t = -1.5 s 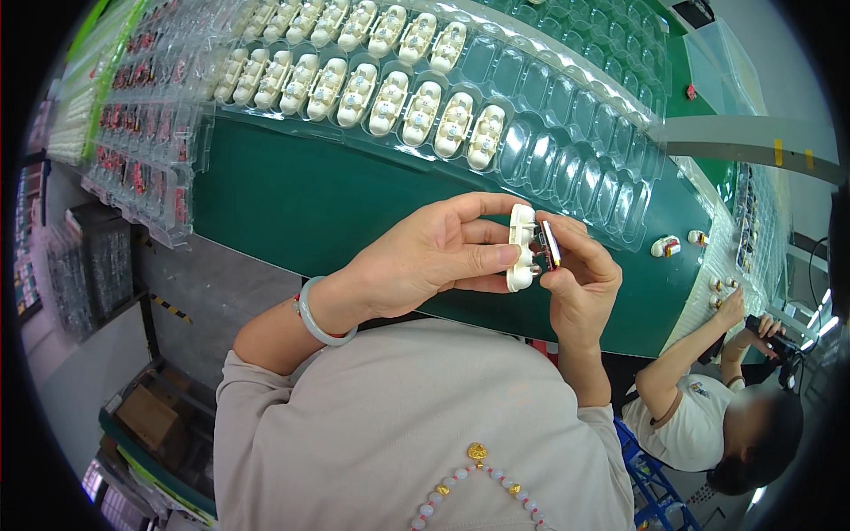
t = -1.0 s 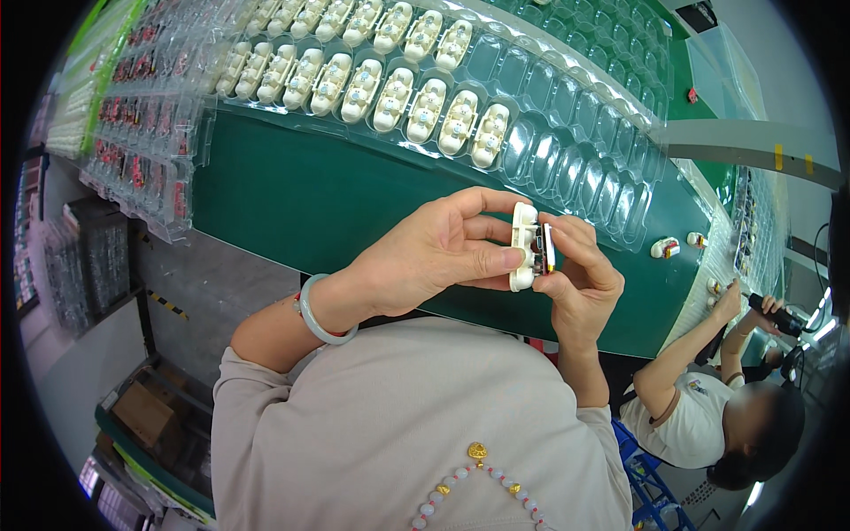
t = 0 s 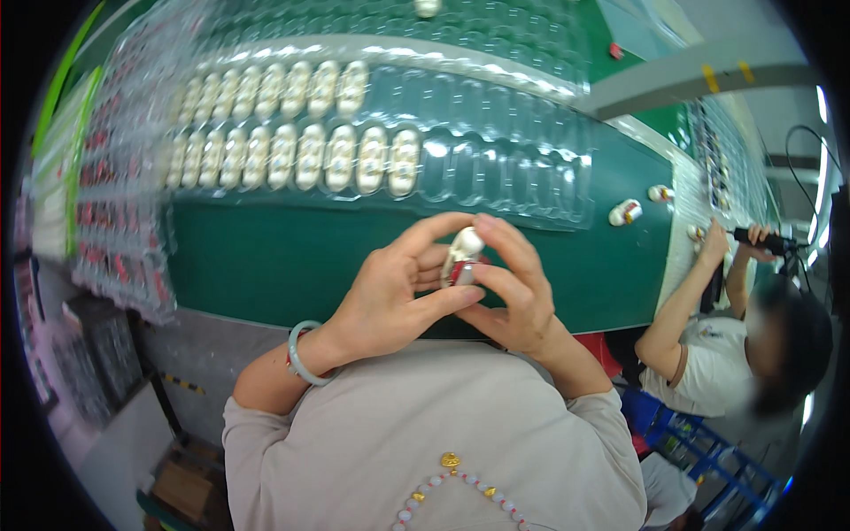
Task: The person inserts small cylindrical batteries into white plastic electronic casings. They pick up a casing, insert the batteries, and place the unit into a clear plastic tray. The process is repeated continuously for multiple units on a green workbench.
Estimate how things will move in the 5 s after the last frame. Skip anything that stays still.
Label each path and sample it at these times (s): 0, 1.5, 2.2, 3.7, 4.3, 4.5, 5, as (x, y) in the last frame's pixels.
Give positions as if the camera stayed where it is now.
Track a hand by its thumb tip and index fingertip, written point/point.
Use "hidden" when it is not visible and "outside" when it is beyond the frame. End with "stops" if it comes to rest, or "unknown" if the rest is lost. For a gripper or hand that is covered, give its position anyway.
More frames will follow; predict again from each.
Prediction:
white plastic casing: (461, 256) hidden hidden (640, 161) stops
red circuit board with battery: (462, 271) hidden hidden hidden (643, 161) stops
white plastic casing: (404, 162) (340, 227) (261, 242) (274, 282) (428, 287) (423, 290) (441, 289)
red circuit board with battery: hidden hidden (135, 260) (282, 227) (455, 245) (463, 254) (458, 238)
left hand: (477, 291)/(474, 217) (315, 231)/(319, 219) (233, 243)/(253, 202) (242, 283)/(287, 240) (425, 310)/(447, 253) (415, 311)/(445, 257) (436, 313)/(455, 265)
right hand: (450, 295)/(472, 268) (300, 143)/(250, 105) (141, 255)/(136, 255) (296, 215)/(271, 215) (468, 267)/(462, 235) (480, 261)/(469, 241) (477, 266)/(463, 233)

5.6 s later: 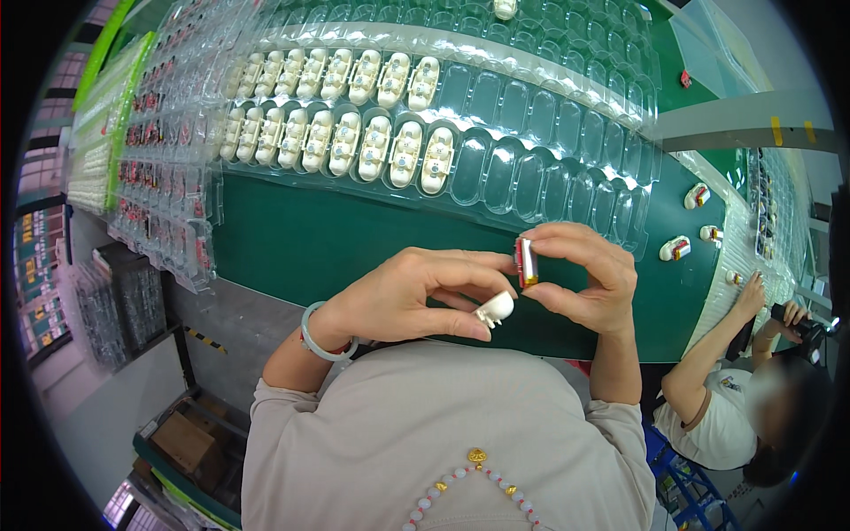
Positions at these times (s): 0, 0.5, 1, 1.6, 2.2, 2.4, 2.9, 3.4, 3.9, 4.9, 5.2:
white plastic casing: (494, 309) (503, 250) (510, 251) (509, 252) (508, 235) (509, 244) (551, 278) (698, 278) stops
red circuit board with battery: (526, 262) (549, 257) (538, 245) (529, 250) (513, 253) (513, 261) (555, 289) (701, 282) stops
white plastic casing: (437, 161) (437, 161) (437, 161) (437, 161) (437, 161) (437, 161) (437, 161) (437, 161) (456, 160) (313, 254) (334, 254)
red circuit board with battery: hidden hidden hidden hidden hidden hidden hidden hidden hidden (156, 127) (203, 77)
left hand: (482, 329)/(506, 286) (488, 233)/(519, 227) (495, 231)/(521, 233) (498, 238)/(518, 234) (512, 274)/(511, 207) (508, 282)/(514, 218) (545, 323)/(551, 250) (418, 148)/(414, 132) (436, 142)/(432, 126) (287, 268)/(308, 227) (308, 265)/(339, 230)
right hand: (529, 291)/(539, 247) (530, 290)/(548, 243) (524, 279)/(536, 232) (516, 286)/(527, 239) (505, 274)/(525, 254) (495, 282)/(518, 263) (541, 308)/(576, 280) (692, 279)/(711, 279) (743, 258)/(756, 236) (163, 116)/(162, 123) (195, 55)/(193, 84)

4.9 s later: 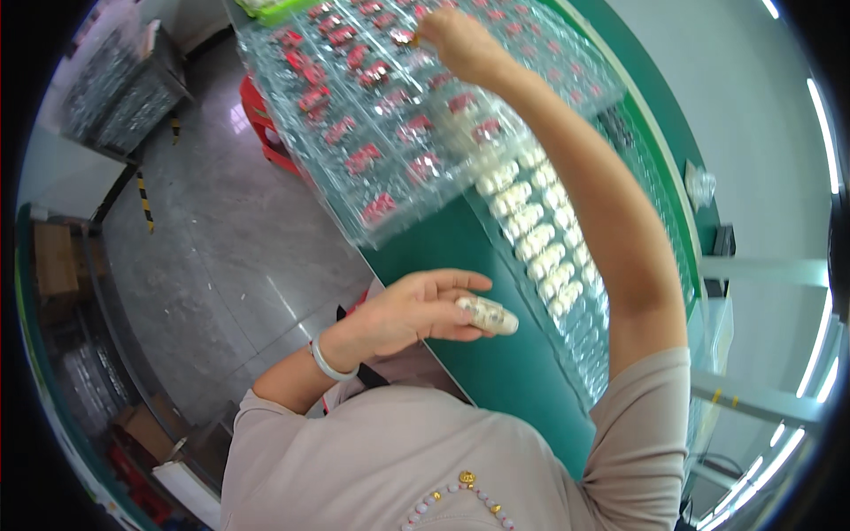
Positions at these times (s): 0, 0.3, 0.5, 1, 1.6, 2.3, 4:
white plastic casing: (487, 315) (505, 328) (517, 330) (548, 386) (562, 393) (572, 397) (592, 447)
red circuit board with battery: (412, 37) (596, 161) (611, 347) (561, 410) (596, 416) (596, 404) (599, 451)
left hand: (472, 312)/(489, 289) (497, 326)/(514, 314) (508, 305)/(523, 317) (554, 372)/(553, 366) (567, 392)/(565, 373) (575, 387)/(573, 378) (593, 381)/(616, 353)
right hand: (430, 43)/(417, 42) (613, 147)/(581, 145) (610, 336)/(597, 335) (534, 415)/(559, 399) (557, 435)/(583, 408) (558, 419)/(585, 398) (566, 449)/(592, 455)

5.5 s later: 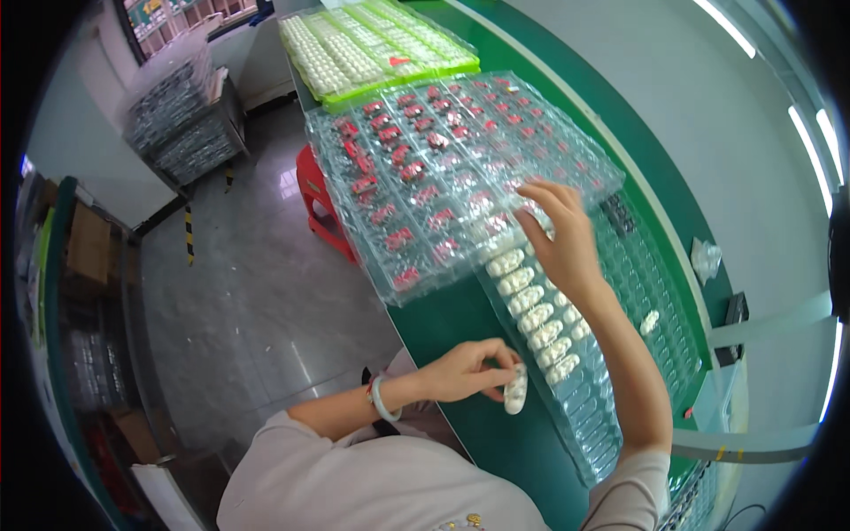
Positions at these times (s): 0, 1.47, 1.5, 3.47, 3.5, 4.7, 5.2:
white plastic casing: (515, 388) (572, 459) (573, 460) (575, 449) (575, 449) outside (634, 530)
red circuit board with battery: hidden (585, 472) (587, 472) (585, 455) (585, 455) outside outside
left hand: (510, 374)/(511, 374) (589, 434)/(594, 446) (592, 436)/(595, 448) (586, 443)/(586, 435) (585, 444)/(586, 435) (553, 494)/(568, 481) (581, 314)/(578, 304)
right hand: (521, 216)/(524, 193) (578, 477)/(599, 452) (574, 480)/(600, 455) (570, 465)/(592, 450) (570, 465)/(592, 451) (624, 529)/outside (630, 530)/outside

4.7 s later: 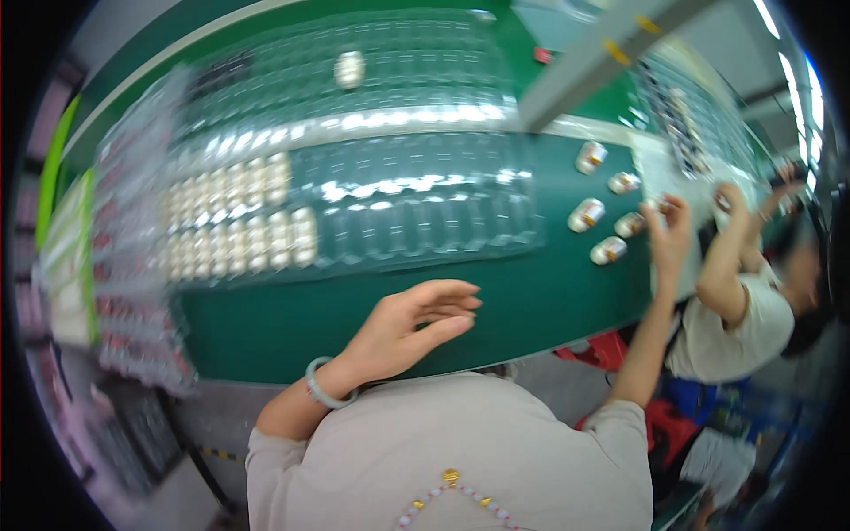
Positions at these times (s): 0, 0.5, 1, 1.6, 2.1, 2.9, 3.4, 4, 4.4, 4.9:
red circuit board with battery: (664, 210) (665, 191) hidden hidden hidden hidden hidden hidden hidden hidden
white plastic casing: (278, 178) (278, 178) (287, 174) (264, 279) (268, 329) (311, 319) (367, 307) (397, 319) (402, 318) (405, 318)
red circuit board with battery: hidden hidden hidden hidden (120, 224) (405, 330) (444, 319) (418, 324) (420, 311) (421, 311)
left hand: (467, 329)/(475, 289) (258, 187)/(249, 186) (274, 162)/(272, 158) (243, 280)/(244, 278) (243, 327)/(254, 313) (288, 322)/(310, 287) (347, 301)/(366, 270) (381, 316)/(399, 283) (387, 316)/(405, 288) (390, 314)/(409, 288)
right hand: (647, 209)/(665, 199) (658, 195)/(675, 185) (639, 209)/(638, 195) (153, 193)/(133, 190) (122, 215)/(119, 223) (414, 328)/(402, 317) (449, 342)/(459, 295) (419, 350)/(418, 303) (424, 343)/(420, 299) (428, 339)/(422, 297)

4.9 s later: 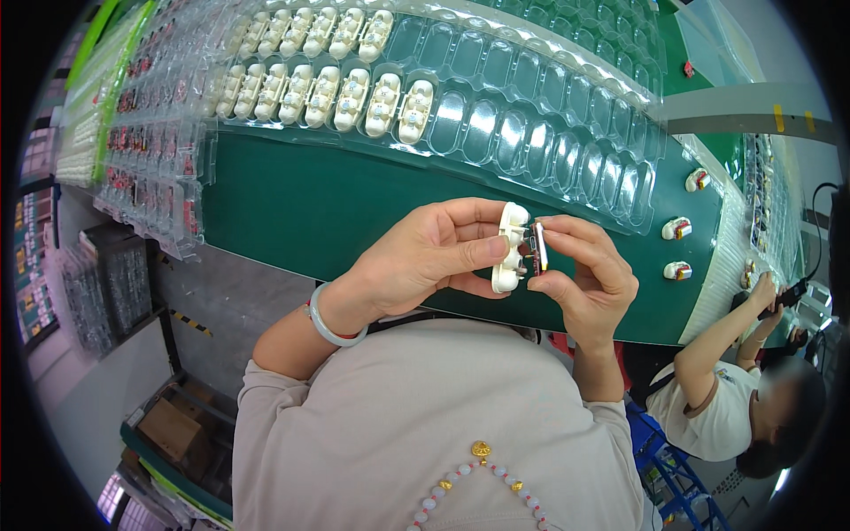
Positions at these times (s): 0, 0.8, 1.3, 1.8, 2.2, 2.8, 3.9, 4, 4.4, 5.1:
white plastic casing: (509, 248) (506, 237) (517, 246) (734, 238) (732, 234) hidden hidden hidden (736, 232) (736, 232)
red circuit board with battery: (537, 248) (519, 247) (525, 261) (733, 240) (733, 237) hidden hidden hidden (738, 234) (738, 234)
white plastic casing: (416, 112) (416, 112) (416, 112) (416, 112) (416, 112) (392, 182) (311, 184) (303, 185) (434, 249) (470, 224)
red circuit board with battery: hidden hidden hidden hidden hidden hidden outside outside (464, 256) (529, 207)
left hand: (509, 238)/(522, 218) (520, 269)/(534, 217) (525, 279)/(541, 225) (528, 230)/(538, 187) (405, 96)/(405, 83) (369, 166)/(374, 165) (297, 190)/(319, 158) (290, 193)/(313, 158) (418, 255)/(462, 225) (458, 211)/(494, 196)
right hand: (523, 281)/(546, 234) (519, 270)/(539, 237) (507, 282)/(534, 264) (721, 233)/(734, 236) (723, 228)/(736, 236) outside outside outside (472, 266)/(451, 234) (519, 238)/(530, 204)

